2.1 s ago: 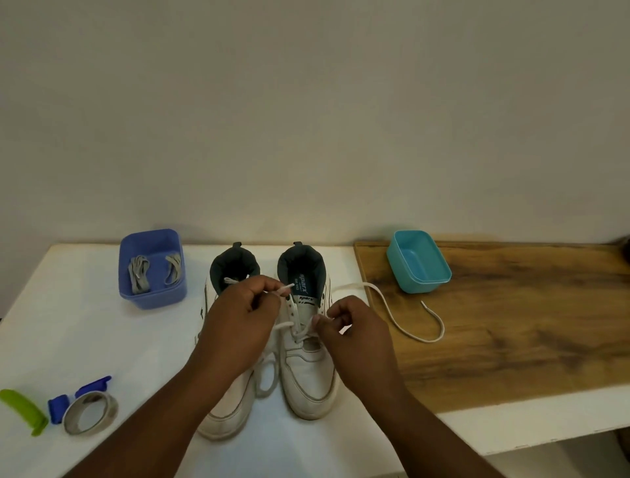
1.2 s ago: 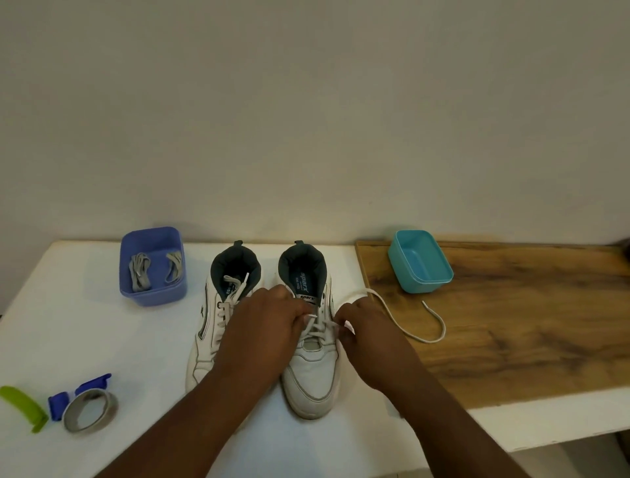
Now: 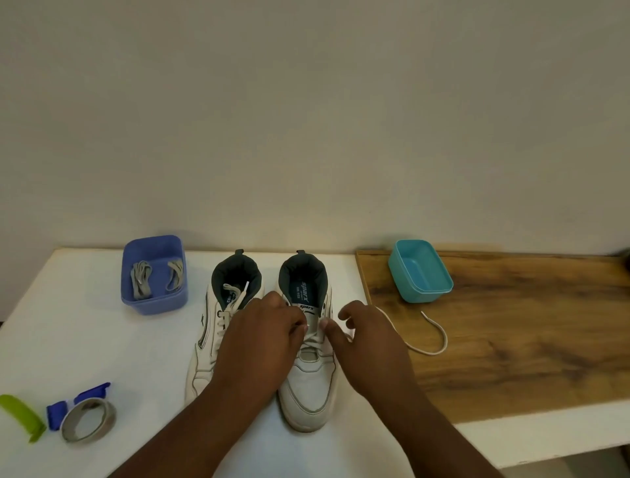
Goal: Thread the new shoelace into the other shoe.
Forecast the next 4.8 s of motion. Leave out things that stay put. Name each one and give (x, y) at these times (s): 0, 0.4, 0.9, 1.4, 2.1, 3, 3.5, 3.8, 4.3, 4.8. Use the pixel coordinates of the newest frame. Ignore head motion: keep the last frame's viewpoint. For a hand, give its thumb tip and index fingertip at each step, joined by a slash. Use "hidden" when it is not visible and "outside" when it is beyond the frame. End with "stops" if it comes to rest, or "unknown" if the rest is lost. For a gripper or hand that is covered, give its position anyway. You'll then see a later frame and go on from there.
white shoelace: (314, 338) (314, 334) (316, 339) (317, 339) (318, 342) (314, 345) (312, 341) (322, 341) (334, 341) (353, 313)
left hand: (303, 322)/(301, 324) (303, 321)/(302, 321) (308, 326)/(307, 323) (307, 321)/(307, 320) (312, 319)/(313, 311) (309, 319)/(312, 313) (311, 318)/(313, 314) (315, 318)/(315, 312) (319, 327)/(312, 316) (329, 333)/(310, 321)
right hand: (325, 317)/(337, 317) (324, 320)/(320, 328) (321, 321)/(318, 329) (327, 327)/(319, 328) (327, 330)/(323, 329) (317, 335)/(321, 333) (311, 330)/(320, 333) (328, 322)/(323, 333) (365, 293)/(360, 294) (491, 281)/(484, 277)

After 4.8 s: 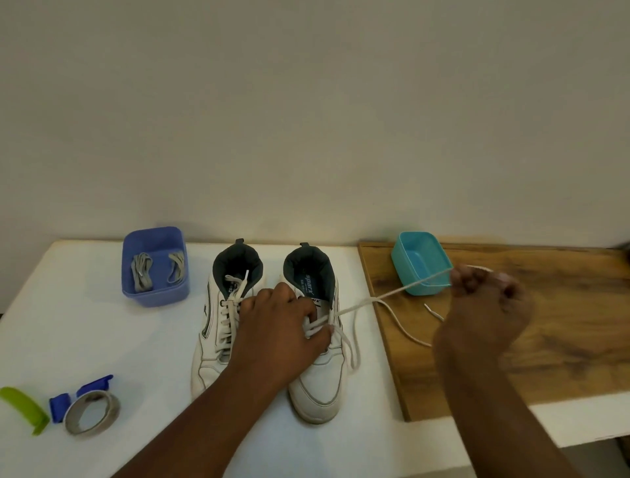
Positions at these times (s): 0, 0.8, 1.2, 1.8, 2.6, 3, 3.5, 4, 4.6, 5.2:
white shoelace: (356, 306) (355, 306) (343, 340) (304, 313) (377, 371) (332, 365) (333, 363) (311, 334) (302, 333) (305, 328)
white sneaker with dark lining: (321, 351) (319, 357) (319, 357) (314, 346) (314, 346) (314, 346) (306, 352) (306, 350) (296, 354) (303, 344)
left hand: (333, 326)/(313, 314) (330, 337)/(310, 313) (332, 333)/(312, 285) (305, 269)/(329, 273) (349, 414)/(357, 407) (331, 325)/(317, 316) (306, 303)/(314, 325) (292, 316)/(294, 306) (297, 315)/(294, 319) (303, 305)/(297, 297)
right hand: (498, 274)/(491, 270) (440, 273)/(451, 266) (344, 363)/(343, 350) (319, 377)/(298, 385) (417, 274)/(396, 270) (328, 302)/(324, 323) (315, 315)/(306, 309) (322, 319)/(318, 316) (309, 315)/(297, 313) (284, 346)/(298, 312)

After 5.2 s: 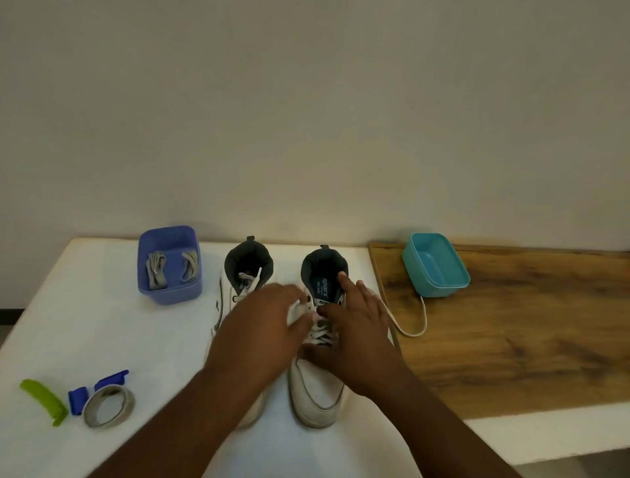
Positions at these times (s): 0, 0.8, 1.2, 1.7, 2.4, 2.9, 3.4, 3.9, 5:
white shoelace: (317, 327) (281, 312) (292, 321) (324, 331) (316, 322) (336, 327) (339, 316) (308, 372) (310, 327)
white sneaker with dark lining: (318, 343) (318, 344) (323, 352) (335, 361) stops
left hand: (315, 304)/(309, 296) (89, 231)/(107, 244) (202, 236)/(221, 248) (310, 332)/(320, 329) (303, 290)/(326, 312) (334, 340)/(336, 325) (324, 323)/(337, 327) (329, 321)/(318, 330) (303, 294)/(309, 310)
right hand: (296, 345)/(310, 311) (298, 352)/(312, 300) (312, 324)/(351, 268) (351, 302)/(340, 297) (327, 297)/(315, 309) (344, 305)/(350, 334) (348, 280)/(328, 276) (300, 383)/(301, 393) (315, 322)/(322, 345)

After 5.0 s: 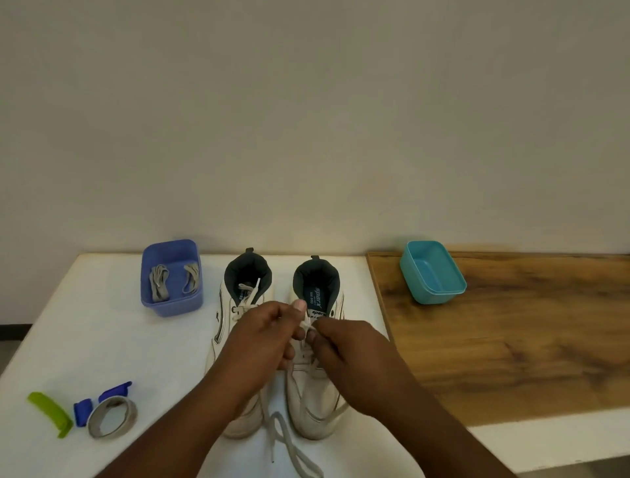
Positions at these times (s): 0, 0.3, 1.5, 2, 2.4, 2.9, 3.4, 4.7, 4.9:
white shoelace: (307, 335) (302, 350) (304, 348) (295, 327) (292, 325) (285, 313) (285, 330) (322, 315) (340, 335)
white sneaker with dark lining: (309, 361) (309, 361) (291, 357) (292, 358) (301, 361) (307, 346) stops
left hand: (300, 303)/(306, 319) (298, 318)/(293, 316) (296, 319)/(297, 314) (269, 289)/(273, 297) (282, 294)/(279, 281) (157, 254)/(173, 256) (227, 293)/(238, 265) (310, 321)/(298, 342) (309, 345)/(305, 339)
right hand: (312, 331)/(319, 353) (300, 337)/(292, 339) (305, 321)/(299, 315) (297, 337)/(303, 306) (288, 340)/(305, 308) (289, 348)/(308, 306) (279, 378)/(264, 369) (375, 267)/(353, 284) (458, 273)/(421, 271)

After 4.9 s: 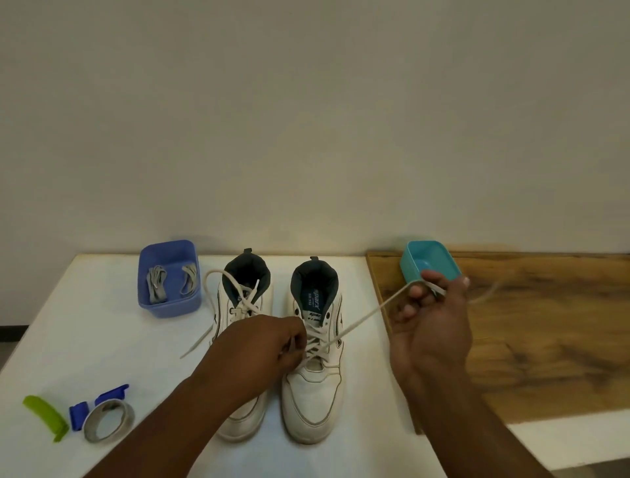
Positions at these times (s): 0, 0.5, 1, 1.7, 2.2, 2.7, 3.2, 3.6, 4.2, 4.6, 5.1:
white shoelace: (340, 336) (307, 338) (302, 332) (317, 344) (320, 346) (316, 350) (317, 349) (318, 350) (320, 336) (322, 335) (345, 322)
left hand: (308, 346)/(305, 340) (315, 317)/(321, 327) (284, 296)/(298, 285) (315, 320)/(315, 315) (315, 321)/(316, 318) (313, 320)/(316, 318) (318, 319)/(318, 318) (317, 321)/(318, 320) (341, 353)/(318, 318) (339, 358)/(318, 320) (341, 353)/(319, 319)
right hand: (459, 274)/(421, 272) (288, 351)/(290, 379) (310, 316)/(323, 334) (327, 319)/(324, 326) (334, 329)/(327, 328) (326, 334)/(324, 334) (329, 326)/(323, 337) (330, 329)/(325, 333) (345, 316)/(346, 301) (343, 323)/(343, 308) (468, 289)/(471, 284)

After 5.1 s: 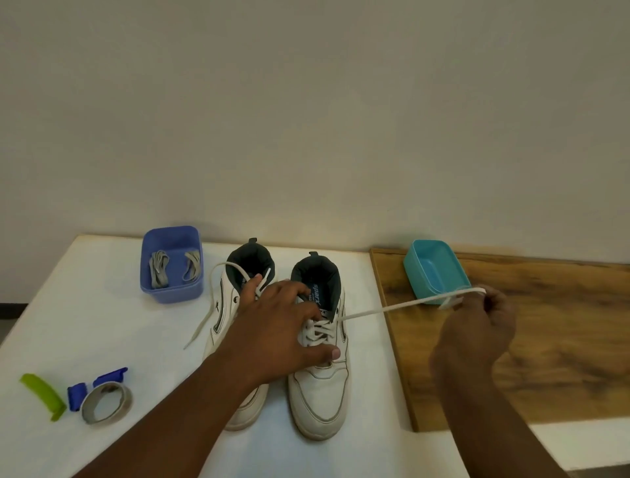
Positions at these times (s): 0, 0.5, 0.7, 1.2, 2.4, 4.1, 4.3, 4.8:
white shoelace: (349, 316) (321, 333) (286, 324) (310, 301) (321, 333) (366, 296) (375, 284) (354, 311)
white sneaker with dark lining: (321, 345) (330, 369) (330, 369) (330, 369) (329, 351) stops
left hand: (343, 347)/(322, 312) (295, 312)/(312, 255) (306, 279)/(322, 239) (256, 285)/(262, 259) (319, 310)/(319, 308) (348, 352)/(341, 317) (347, 350)/(337, 316) (367, 347)/(340, 338)
right hand: (473, 290)/(477, 286) (358, 312)/(362, 299) (284, 340)/(288, 331) (361, 298)/(355, 319) (329, 311)/(335, 313) (434, 272)/(437, 248) (433, 277)/(442, 248) (363, 327)/(360, 292)

